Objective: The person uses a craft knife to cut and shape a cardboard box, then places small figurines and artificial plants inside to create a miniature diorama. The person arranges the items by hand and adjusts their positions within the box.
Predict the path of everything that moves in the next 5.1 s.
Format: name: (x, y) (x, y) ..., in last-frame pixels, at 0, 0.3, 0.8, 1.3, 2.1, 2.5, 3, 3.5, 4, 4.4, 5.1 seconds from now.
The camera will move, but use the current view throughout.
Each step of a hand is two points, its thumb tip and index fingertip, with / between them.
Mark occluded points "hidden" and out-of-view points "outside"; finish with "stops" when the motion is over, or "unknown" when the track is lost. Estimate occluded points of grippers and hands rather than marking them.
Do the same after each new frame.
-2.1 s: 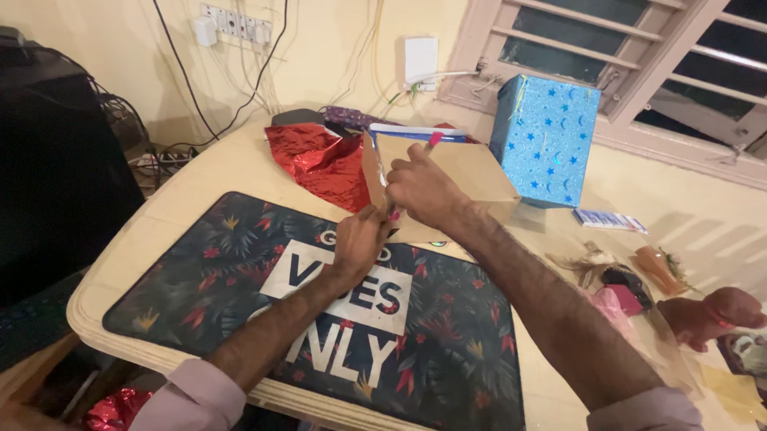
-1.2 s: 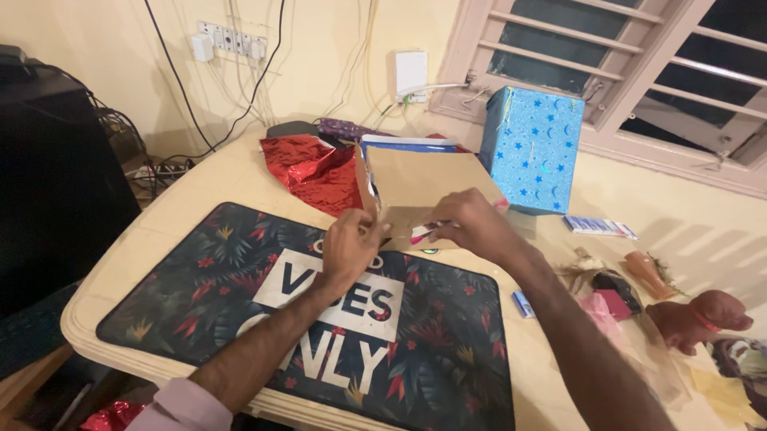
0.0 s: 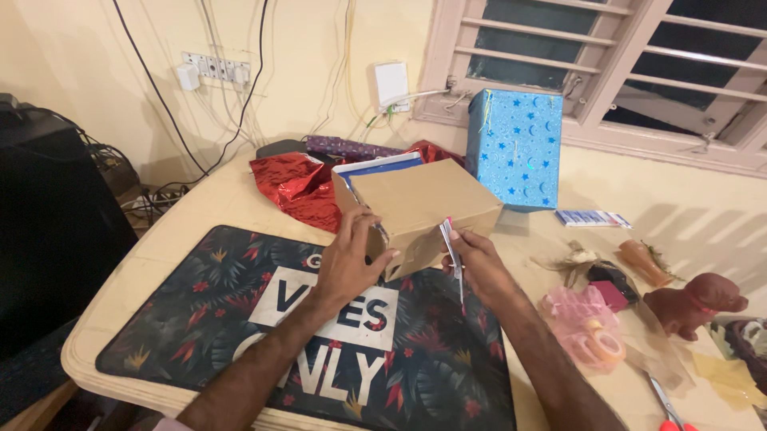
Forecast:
brown cardboard box with blue printed flap: (416, 210) (418, 212) (420, 210) (396, 224) (383, 213) (395, 213) (398, 213) (382, 223) (379, 238) hidden hidden
pink and silver stapler: (455, 257) (465, 255) (464, 262) (462, 257) (459, 274) (447, 292) (445, 289) (446, 293) (457, 297) (468, 301) (480, 319)
left hand: (395, 254)/(375, 218) (399, 261)/(379, 232) (401, 267)/(387, 239) (433, 281)/(433, 266) (386, 289)/(369, 247) (413, 300)/(399, 262) (380, 258)/(370, 247) (321, 225)/(333, 225) (342, 236)/(355, 236) unknown
right hand: (454, 233)/(443, 241) (470, 228)/(460, 233) (466, 234)/(458, 238) (469, 230)/(456, 230) (458, 242)/(448, 247) (443, 264)/(434, 267) (443, 261)/(434, 266) (447, 267)/(435, 268) (461, 272)/(454, 270) (466, 273)/(458, 268) (478, 288)/(468, 283)

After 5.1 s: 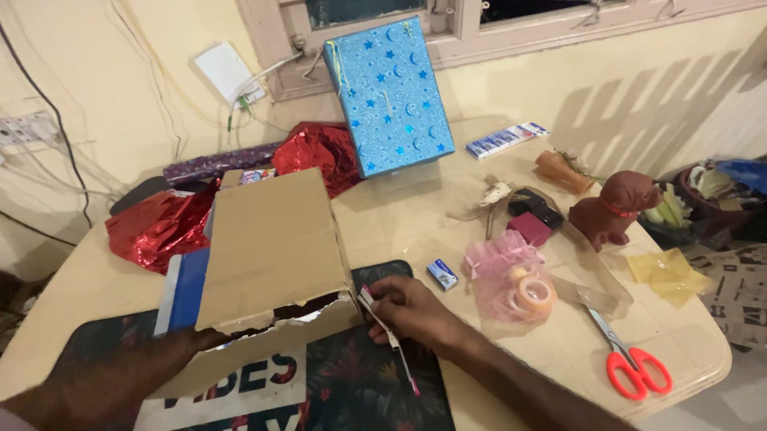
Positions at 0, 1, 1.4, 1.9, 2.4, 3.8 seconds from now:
brown cardboard box with blue printed flap: hidden hidden hidden (275, 261) (263, 273) (255, 267)
pink and silver stapler: (389, 335) (388, 324) (386, 324) (373, 323) (362, 329) (370, 326)
right hand: (374, 304)/(370, 295) (380, 296)/(376, 289) (373, 299)/(366, 290) (349, 331)/(369, 293) (327, 329)/(357, 298) (341, 321)/(354, 293)

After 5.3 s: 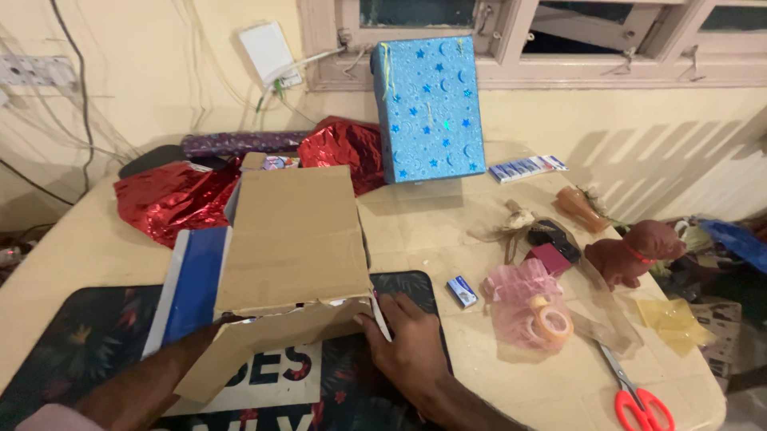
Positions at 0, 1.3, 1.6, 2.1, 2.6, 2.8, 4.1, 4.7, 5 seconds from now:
brown cardboard box with blue printed flap: (291, 257) (295, 253) (287, 266) (287, 270) (287, 264) (288, 262) (274, 262) (267, 265) (264, 269)
pink and silver stapler: (382, 321) (423, 338) (415, 338) (344, 317) (339, 310) (336, 306) (317, 281) (305, 289) (319, 276)
right hand: (363, 319)/(372, 303) (393, 311)/(390, 299) (373, 319)/(373, 302) (328, 327)/(325, 293) (340, 315)/(318, 293) (340, 309)/(320, 293) (311, 314)/(302, 300) (296, 319)/(284, 308) (307, 308)/(294, 300)

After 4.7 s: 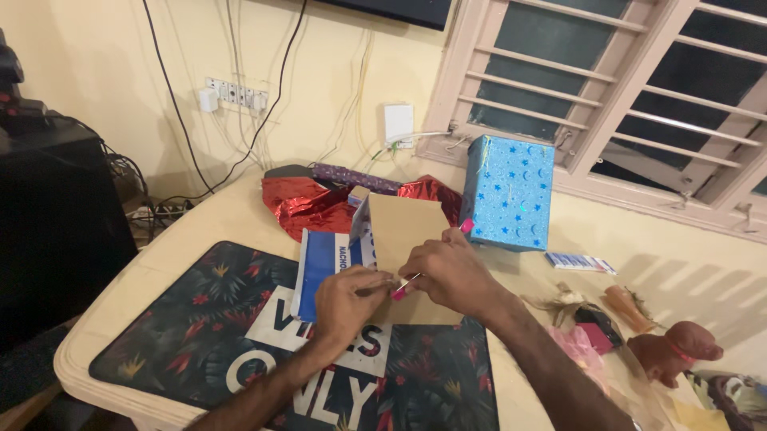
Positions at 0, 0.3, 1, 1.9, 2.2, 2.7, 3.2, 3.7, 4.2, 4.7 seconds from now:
pink and silver stapler: (422, 269) (428, 267) (428, 270) (439, 277) (466, 285) (459, 279) (456, 276) (450, 273) (467, 288) (460, 289)
left hand: (387, 289)/(390, 274) (381, 289)/(392, 274) (398, 301)/(398, 279) (395, 303)/(394, 277) (400, 298)/(393, 277) (415, 285)/(417, 277) (414, 287)/(418, 281) (414, 291)/(415, 280) (419, 298)/(416, 276) (413, 285)/(415, 275)
right hand: (410, 288)/(403, 279) (413, 287)/(405, 279) (419, 285)/(403, 278) (428, 300)/(423, 286) (455, 302)/(446, 285) (448, 297)/(440, 277) (449, 291)/(442, 281) (443, 286)/(441, 278) (454, 305)/(446, 280) (445, 305)/(434, 282)

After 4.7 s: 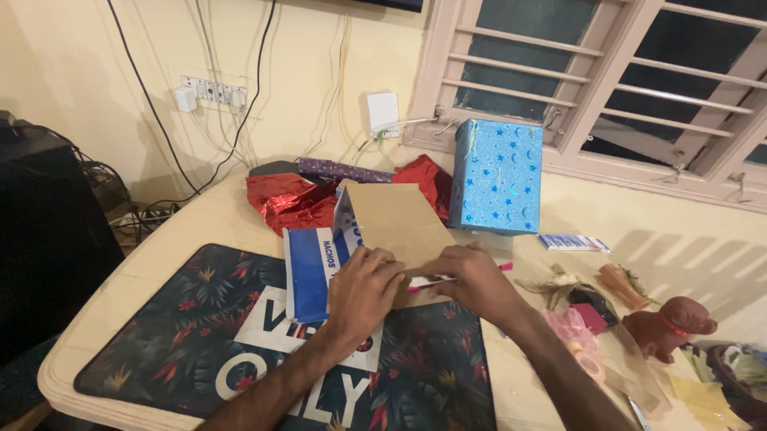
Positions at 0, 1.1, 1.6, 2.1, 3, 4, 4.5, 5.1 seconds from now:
pink and silver stapler: (448, 279) (432, 271) (428, 270) (426, 266) (424, 281) (491, 269) (471, 267) (469, 266)
left hand: (400, 277)/(402, 267) (407, 298)/(402, 267) (404, 290)/(403, 268) (396, 280)/(384, 249) (401, 289)/(392, 260) (376, 279)/(372, 259) (431, 276)/(439, 267) (434, 265)/(433, 262)
right hand: (434, 296)/(421, 273) (426, 287)/(419, 263) (418, 286)/(416, 265) (422, 281)/(415, 267) (431, 298)/(407, 248) (489, 276)/(488, 264) (465, 275)/(463, 262) (451, 281)/(448, 258)

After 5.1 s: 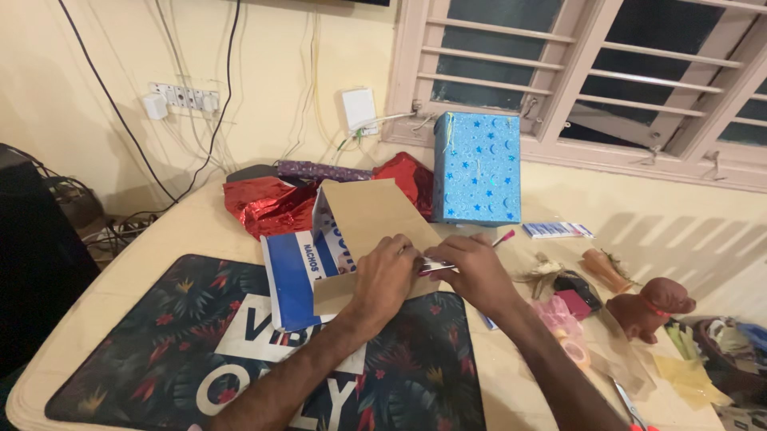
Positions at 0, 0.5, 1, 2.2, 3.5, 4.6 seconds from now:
pink and silver stapler: (449, 261) (445, 257) (444, 259) (468, 281) (458, 259) (456, 257)
left hand: (415, 262)/(414, 260) (409, 267)/(410, 263) (415, 272)/(409, 266) (414, 270)/(414, 257) (427, 252)/(418, 247) (428, 271)/(424, 260)
right hand: (432, 277)/(428, 254) (428, 276)/(423, 256) (424, 274)/(425, 256) (450, 301)/(446, 281) (444, 275)/(438, 254) (443, 269)/(440, 252)

